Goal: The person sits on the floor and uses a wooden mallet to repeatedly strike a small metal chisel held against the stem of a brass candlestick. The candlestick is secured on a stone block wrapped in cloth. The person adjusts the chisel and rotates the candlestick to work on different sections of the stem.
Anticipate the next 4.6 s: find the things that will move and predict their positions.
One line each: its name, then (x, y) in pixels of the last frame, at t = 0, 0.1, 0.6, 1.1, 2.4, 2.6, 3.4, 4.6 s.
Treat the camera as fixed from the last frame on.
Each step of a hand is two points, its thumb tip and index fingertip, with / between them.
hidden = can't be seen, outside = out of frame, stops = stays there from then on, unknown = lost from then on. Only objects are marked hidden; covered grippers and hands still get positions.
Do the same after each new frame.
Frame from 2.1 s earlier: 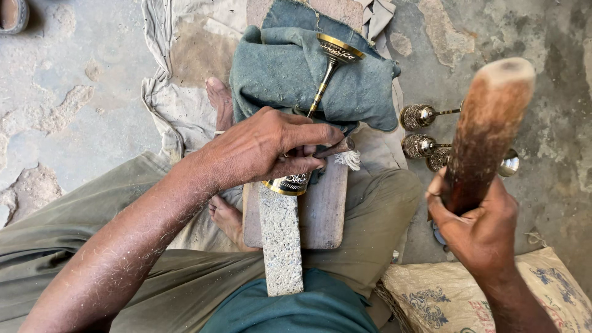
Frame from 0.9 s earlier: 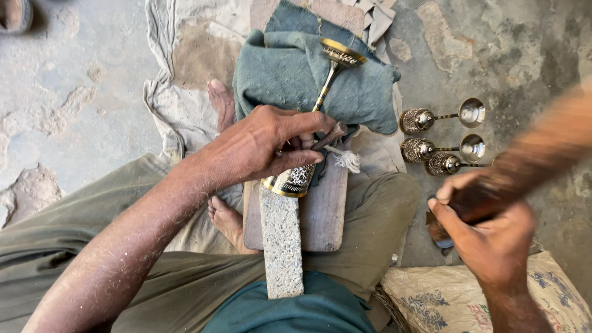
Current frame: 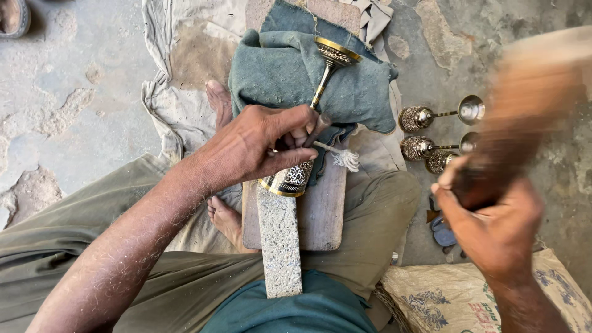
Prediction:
wooden mallet stick: (513, 125) (497, 116) (479, 109) (407, 151) (504, 212) (409, 216) (405, 215) (408, 220)
small metal chisel: (313, 134) (317, 142) (319, 139) (320, 141) (271, 120) (247, 153) (246, 144) (239, 148)
engraved brass candlestick: (312, 109) (312, 109) (312, 109) (312, 109) (312, 109) (298, 117) (291, 117) (284, 116)
left hand: (311, 157)/(312, 131) (313, 164)/(313, 138) (311, 164)/(323, 129) (311, 163)/(323, 132) (280, 146)/(276, 120) (270, 170)/(251, 149) (285, 180)/(249, 136) (274, 179)/(251, 133)
right hand: (443, 190)/(452, 173) (450, 190)/(460, 166) (453, 182)/(460, 156) (442, 183)/(446, 159) (398, 206)/(422, 197) (332, 203)/(344, 198) (334, 197)/(347, 193) (334, 198)/(346, 195)

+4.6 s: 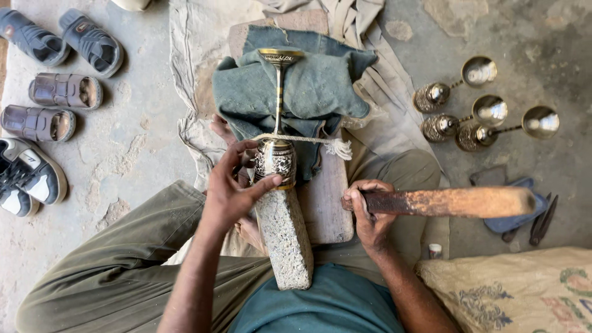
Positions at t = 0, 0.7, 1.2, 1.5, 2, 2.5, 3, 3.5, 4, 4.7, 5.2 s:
wooden mallet stick: (444, 203) (434, 200) (424, 133) (450, 120) (390, 125) (376, 139) (381, 131) (376, 139) (374, 135) (373, 132) (378, 121)
small metal chisel: (246, 159) (237, 161) (281, 130) (282, 130) (291, 127) (292, 129) (292, 129) (295, 129) (293, 130) (292, 133) (283, 133)
left hand: (280, 181)/(257, 144) (231, 173)/(233, 157) (284, 152)/(279, 132) (289, 152)/(273, 140) (294, 152)/(289, 113) (295, 148)/(295, 115) (294, 148)/(292, 116) (294, 148)/(296, 115) (295, 146)/(295, 117) (298, 151)/(297, 125) (289, 146)/(289, 128)
right hand: (356, 192)/(367, 186) (352, 192)/(364, 183) (382, 196)/(395, 178) (398, 190)/(413, 163) (437, 169)/(436, 129) (431, 169)/(425, 141) (432, 181)/(426, 143) (435, 178)/(423, 143) (439, 180)/(429, 140) (433, 175)/(427, 138) (423, 171)/(423, 131)

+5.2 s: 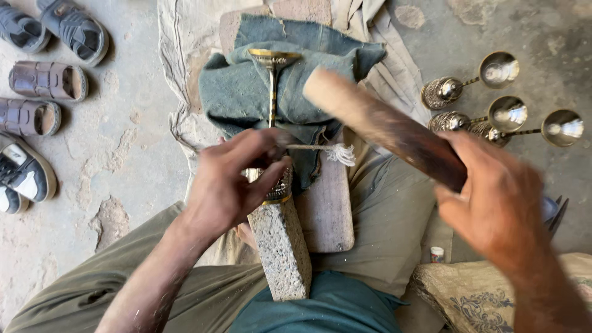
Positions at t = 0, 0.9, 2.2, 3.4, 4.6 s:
wooden mallet stick: (388, 128) (383, 154) (362, 142) (366, 141) (407, 225)
small metal chisel: (279, 148) (270, 145) (279, 148) (274, 148) (237, 153)
left hand: (287, 162)/(287, 143) (285, 165)/(267, 148) (285, 166)/(279, 139) (283, 163)/(274, 143) (259, 171)/(243, 154)
right hand: (437, 185)/(440, 141) (445, 204)/(447, 160) (418, 189)/(423, 145) (424, 186)/(425, 146) (336, 208)/(351, 195)

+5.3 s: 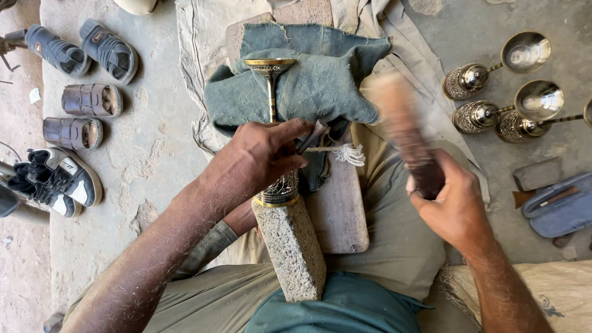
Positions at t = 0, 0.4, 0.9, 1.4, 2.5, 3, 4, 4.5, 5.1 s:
wooden mallet stick: (409, 137) (441, 124) (459, 123) (399, 133) (413, 139) (487, 204) (405, 177) (389, 185) (445, 171)
small metal chisel: (311, 139) (314, 143) (310, 137) (312, 139) (314, 145) (304, 153) (291, 175) stops
left hand: (304, 164)/(313, 130) (304, 167)/(316, 132) (303, 160)/(303, 134) (304, 164)/(311, 132) (303, 166)/(316, 133) (299, 177)/(307, 149) (285, 194)/(294, 162) (286, 196)/(294, 165) (289, 198)/(298, 160)
right hand: (408, 187)/(415, 168) (413, 178)/(423, 148) (415, 187)/(425, 160) (417, 182)/(426, 156) (402, 192)/(409, 173) (393, 225)/(408, 212) (408, 237)/(437, 211) (415, 237)/(435, 212) (419, 225)/(440, 204)

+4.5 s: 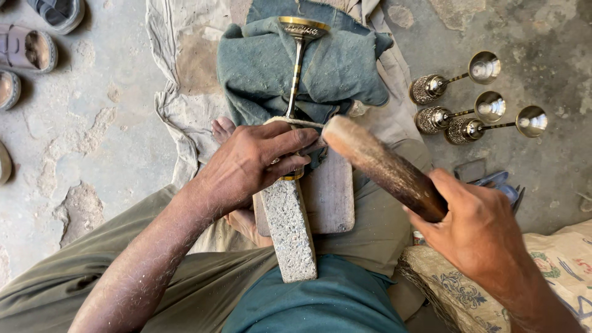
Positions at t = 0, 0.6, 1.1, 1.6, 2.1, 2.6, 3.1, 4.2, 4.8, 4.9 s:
wooden mallet stick: (386, 168) (452, 154) (424, 163) (401, 180) (478, 244) (437, 199) (457, 217) (436, 208) (458, 210) (502, 215)
small metal chisel: (313, 146) (317, 148) (319, 149) (318, 152) (322, 152) (323, 154) (331, 173) (335, 169) stops
left hand: (306, 166)/(316, 136) (309, 168)/(323, 132) (310, 166)/(324, 134) (310, 169)/(324, 138) (313, 171)/(321, 145) (313, 173)/(328, 145) (316, 180)/(347, 162) (313, 181)/(345, 156) stops
right hand: (404, 214)/(425, 193) (424, 199)/(444, 181) (427, 214)/(454, 202) (419, 226)/(438, 205) (378, 218)/(397, 207) (406, 263)/(418, 229) (405, 240)/(428, 230) (409, 249)/(426, 232) (411, 244)/(425, 229) (415, 240)/(430, 239)

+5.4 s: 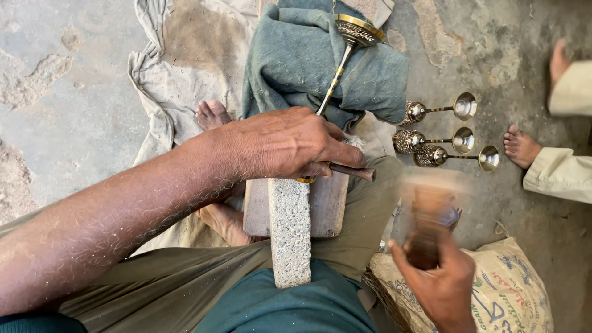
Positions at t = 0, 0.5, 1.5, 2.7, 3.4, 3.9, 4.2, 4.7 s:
wooden mallet stick: (427, 220) (419, 219) (396, 184) (445, 92) (381, 81) (381, 81) (389, 70) (388, 97)
small metal chisel: (352, 171) (345, 170) (350, 160) (284, 114) (287, 114) (293, 112) stops
left hand: (330, 181)/(365, 161) (332, 181)/(368, 163) (331, 160)/(363, 151) (304, 134)/(274, 127) (302, 134)/(288, 105) (307, 132)/(295, 103) (306, 133)/(293, 107) (304, 135)/(291, 101)
right hand: (389, 249)/(409, 239) (389, 252)/(406, 239) (391, 208)/(405, 193) (453, 160)/(489, 114) (477, 131)/(466, 54) (470, 130)/(460, 47) (477, 141)/(456, 55) (461, 134)/(451, 64)

